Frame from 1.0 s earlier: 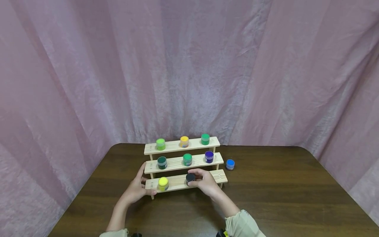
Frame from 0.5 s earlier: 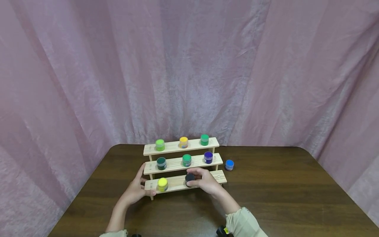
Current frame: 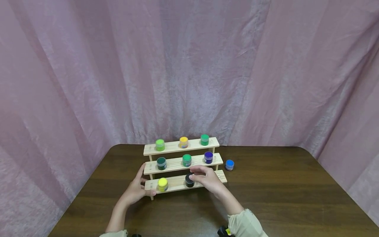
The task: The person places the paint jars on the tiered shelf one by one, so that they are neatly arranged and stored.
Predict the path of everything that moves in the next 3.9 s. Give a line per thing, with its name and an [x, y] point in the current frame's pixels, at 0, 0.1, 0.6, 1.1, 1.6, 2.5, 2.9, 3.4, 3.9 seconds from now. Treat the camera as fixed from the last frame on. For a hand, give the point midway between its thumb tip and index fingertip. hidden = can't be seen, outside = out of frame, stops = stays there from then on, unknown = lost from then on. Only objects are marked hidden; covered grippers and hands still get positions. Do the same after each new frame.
right hand: [188, 172] [189, 170] [194, 166] [203, 159] [212, 153] [225, 150] [227, 151] [229, 152] [230, 156]

